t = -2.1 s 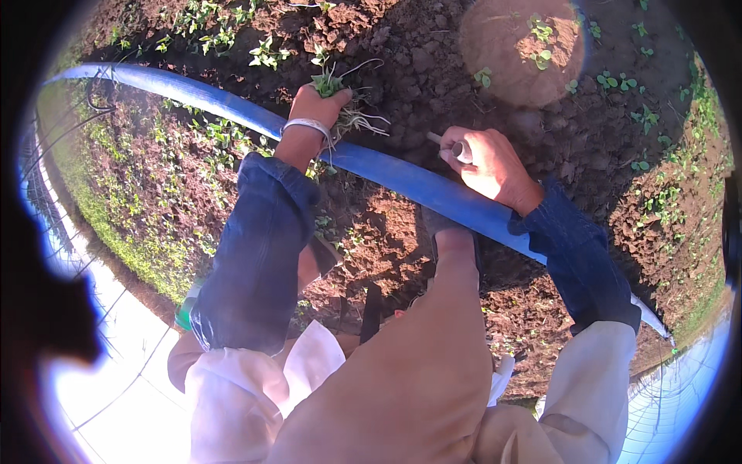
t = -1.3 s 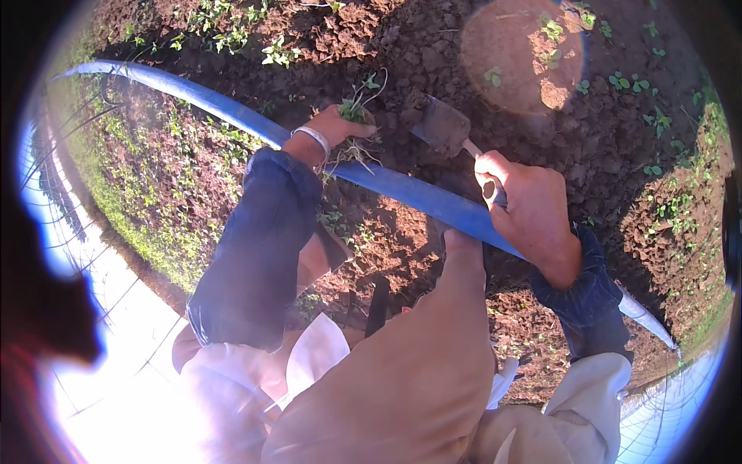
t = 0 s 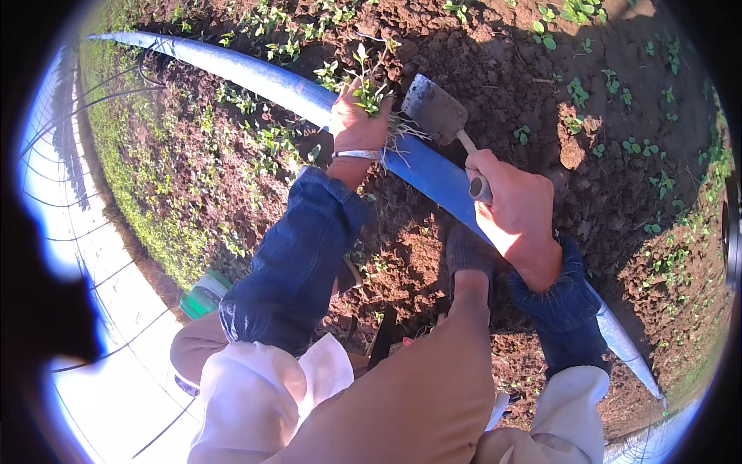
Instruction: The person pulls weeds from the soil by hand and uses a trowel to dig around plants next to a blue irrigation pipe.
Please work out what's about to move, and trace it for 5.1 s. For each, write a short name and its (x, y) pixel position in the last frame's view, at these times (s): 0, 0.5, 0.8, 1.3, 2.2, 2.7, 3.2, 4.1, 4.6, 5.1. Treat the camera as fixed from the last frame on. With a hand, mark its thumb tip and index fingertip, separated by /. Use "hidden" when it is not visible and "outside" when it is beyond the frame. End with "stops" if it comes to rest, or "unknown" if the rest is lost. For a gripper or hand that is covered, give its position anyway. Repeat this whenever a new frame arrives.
metal hand trowel: (449, 124) (391, 98) (388, 100) (397, 122) (399, 156) (402, 142) (402, 146) (376, 54) hidden hidden
bunch of weeds with long white roots: (374, 104) (341, 71) (335, 74) (319, 90) (350, 76) (320, 61) (376, 33) (184, 368) (275, 385) (321, 380)
left hand: (386, 95)/(378, 86) (349, 78)/(331, 73) (348, 77)/(332, 76) (333, 92)/(318, 92) (342, 87)/(337, 78) (347, 60)/(346, 55) (379, 43)/(369, 27) (164, 368)/(160, 370) (282, 399)/(268, 395) (333, 370)/(318, 363)
right hand: (479, 183)/(475, 167) (398, 142)/(395, 134) (404, 131)/(399, 115) (412, 152)/(410, 139) (417, 226)/(412, 213) (420, 210)/(418, 197) (422, 207)/(419, 190) (424, 61)/(419, 51) (234, 31)/(234, 15) (175, 315)/(172, 305)

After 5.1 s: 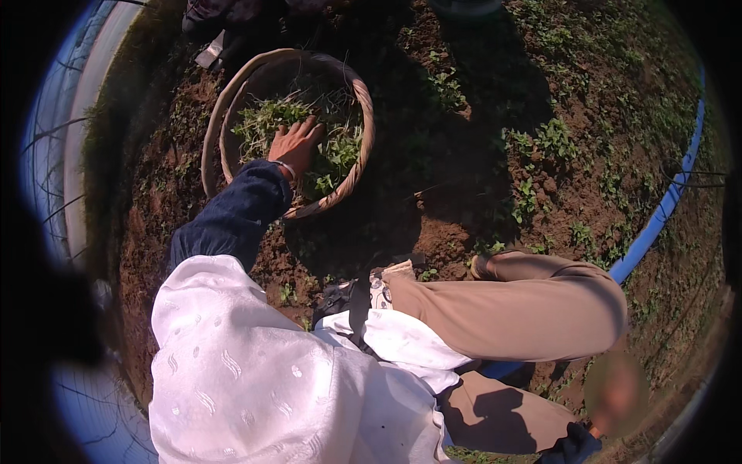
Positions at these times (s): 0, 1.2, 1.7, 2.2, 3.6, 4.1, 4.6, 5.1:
metal hand trowel: hidden (543, 352) (552, 316) (554, 313) (532, 307) (544, 294) (543, 312) (554, 363)
small bunch of leafy weeds: hidden hidden hidden (548, 287) (555, 283) (560, 277) (596, 276) (662, 355)
left hand: (301, 148)/(316, 122) (447, 162)/(454, 160) (557, 257)/(561, 256) (549, 284)/(551, 282) (557, 279)/(556, 282) (560, 281)/(557, 281) (591, 287)/(585, 288) (658, 361)/(655, 353)
right hand: (614, 368)/(614, 368) (534, 363)/(535, 362) (545, 321)/(545, 321) (542, 324)/(544, 321) (526, 306)/(530, 306) (535, 295)/(538, 295) (532, 314)/(531, 312) (533, 368)/(535, 367)

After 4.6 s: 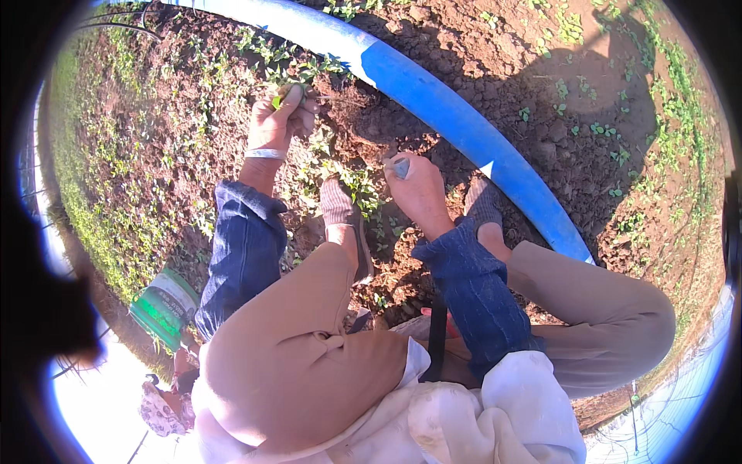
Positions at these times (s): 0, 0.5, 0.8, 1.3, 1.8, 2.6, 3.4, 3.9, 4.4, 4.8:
metal hand trowel: (385, 142) (429, 167) (450, 204) (412, 233) (415, 235) hidden hidden (438, 196) (424, 202) (394, 176)
small bunch of leafy weeds: (282, 99) (88, 64) (79, 153) (96, 248) (131, 242) (190, 202) (254, 193) (289, 190) (361, 157) (400, 135)
left hand: (303, 90)/(314, 93) (88, 70)/(124, 50) unknown
right hand: (388, 171)/(390, 167) (445, 215)/(446, 205) (460, 225)/(457, 222) (426, 239)/(427, 232) (426, 251)/(428, 242) (417, 234)/(416, 226) (430, 223)/(434, 214) (438, 218)/(437, 213) (429, 224)/(432, 213) (392, 190)/(397, 183)

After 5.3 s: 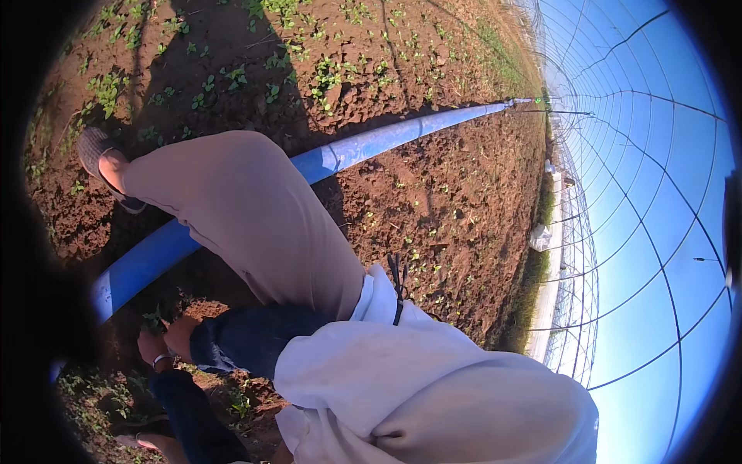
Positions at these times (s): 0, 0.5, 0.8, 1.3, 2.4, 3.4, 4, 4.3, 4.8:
metal hand trowel: hidden hidden hidden (168, 340) (184, 353) (182, 348) (210, 355) (208, 356) (182, 328)
small bunch of leafy weeds: (154, 319) (134, 330) (143, 325) (125, 346) (158, 339) (154, 327) (174, 295) (163, 298) (136, 369)
left hand: (152, 333)/(141, 332) (142, 341)/(134, 334) (147, 336)/(140, 330) (120, 357)/(116, 356) (165, 352)/(147, 355) (158, 344)/(137, 332) (169, 305)/(161, 289) (160, 305)/(151, 295) (145, 370)/(138, 365)
right hand: (179, 356)/(176, 351) (161, 362)/(161, 357) (179, 348)/(177, 345) (183, 341)/(175, 336) (193, 358)/(185, 353) (209, 350)/(198, 346) (220, 356)/(208, 350) (218, 357)/(206, 352) (212, 331)/(201, 325)

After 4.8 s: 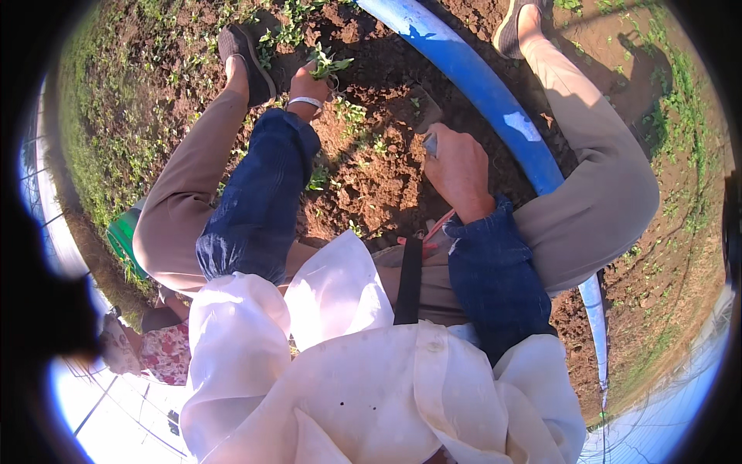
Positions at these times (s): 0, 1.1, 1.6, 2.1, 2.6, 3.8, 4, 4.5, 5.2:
metal hand trowel: (428, 122) (391, 131) (386, 121) (379, 127) (386, 126) (377, 131) stops
small bunch of leafy weeds: (326, 65) (353, 104) (306, 87) (329, 96) (331, 91) (302, 100) (284, 79) (339, 120) (335, 132)
left hand: (328, 76)/(329, 68) (357, 104)/(353, 101) (324, 92)/(324, 96) (335, 100)/(331, 98) (328, 98)/(323, 91) (299, 111)/(294, 99) (298, 78)/(294, 80) (336, 129)/(326, 131) (343, 138)/(332, 146)
right hand: (432, 156)/(435, 143) (395, 137)/(392, 133) (401, 138)/(397, 126) (375, 134)/(376, 129) (401, 142)/(397, 135) (379, 137)/(384, 132) (383, 136)/(389, 132) (383, 143)/(382, 136) (385, 143)/(385, 135)

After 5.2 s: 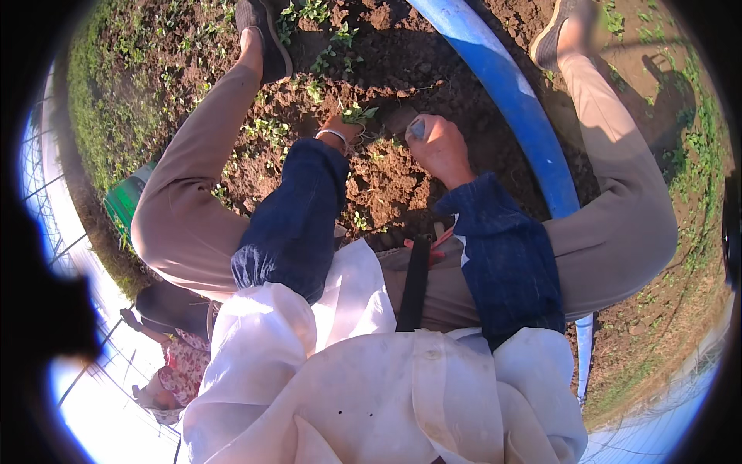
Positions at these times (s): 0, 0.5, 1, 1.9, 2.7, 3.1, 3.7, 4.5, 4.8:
metal hand trowel: (403, 123) (423, 122) (418, 121) (438, 120) (440, 114) (441, 112) (449, 111) (477, 114) (469, 120)
small bunch of leafy weeds: (357, 116) (350, 90) (371, 118) (373, 115) (371, 114) (355, 101) (368, 133) (371, 140) (359, 137)
left hand: (365, 123)/(352, 129) (368, 95)/(364, 107) (375, 130)/(363, 138) (362, 128)/(350, 108) (376, 121)/(363, 120) (347, 114)/(339, 111) (371, 148)/(355, 150) (380, 147)/(378, 157) (369, 141)/(374, 149)
right hand: (411, 138)/(412, 130) (433, 134)/(438, 132) (429, 136)/(434, 131) (454, 147)/(454, 143) (454, 142)/(456, 138) (447, 139)/(449, 129) (458, 137)/(463, 134) (484, 141)/(489, 136) (481, 149)/(485, 143)

